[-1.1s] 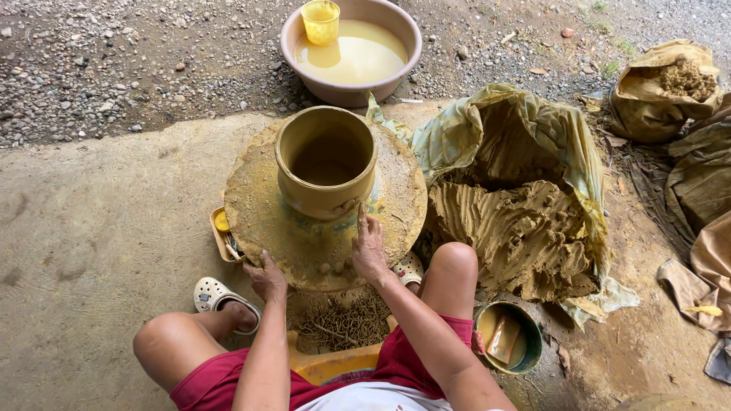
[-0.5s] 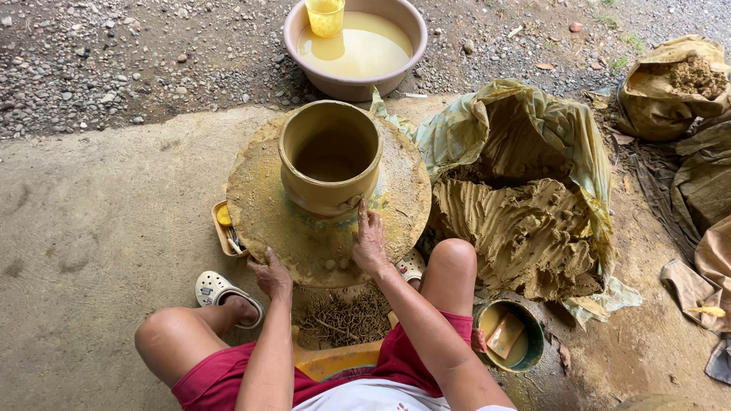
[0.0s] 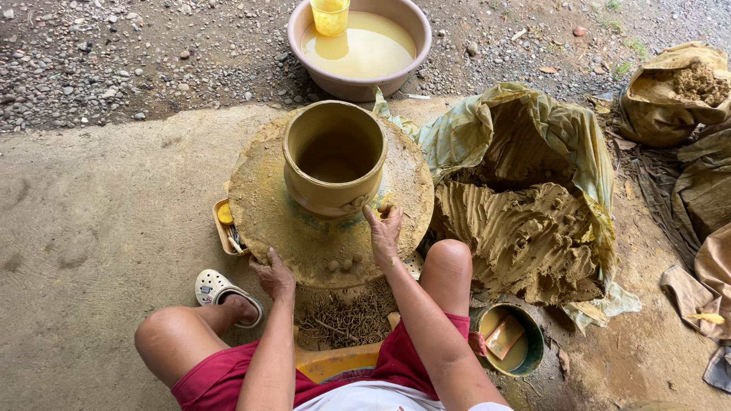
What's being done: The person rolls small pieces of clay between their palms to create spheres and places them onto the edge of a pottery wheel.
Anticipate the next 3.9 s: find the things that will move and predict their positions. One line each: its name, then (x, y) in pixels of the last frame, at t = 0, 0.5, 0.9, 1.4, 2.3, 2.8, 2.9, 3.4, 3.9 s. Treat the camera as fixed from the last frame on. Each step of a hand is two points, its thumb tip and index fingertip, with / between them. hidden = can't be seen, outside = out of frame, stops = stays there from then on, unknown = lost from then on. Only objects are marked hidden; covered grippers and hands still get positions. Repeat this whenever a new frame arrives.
right hand: (361, 208)/(377, 211) (359, 200)/(376, 202) (354, 210)/(387, 201) (355, 210)/(381, 202) (353, 205)/(404, 180) (362, 199)/(406, 185) (368, 201)/(406, 191) (352, 226)/(374, 195) (351, 233)/(371, 198)

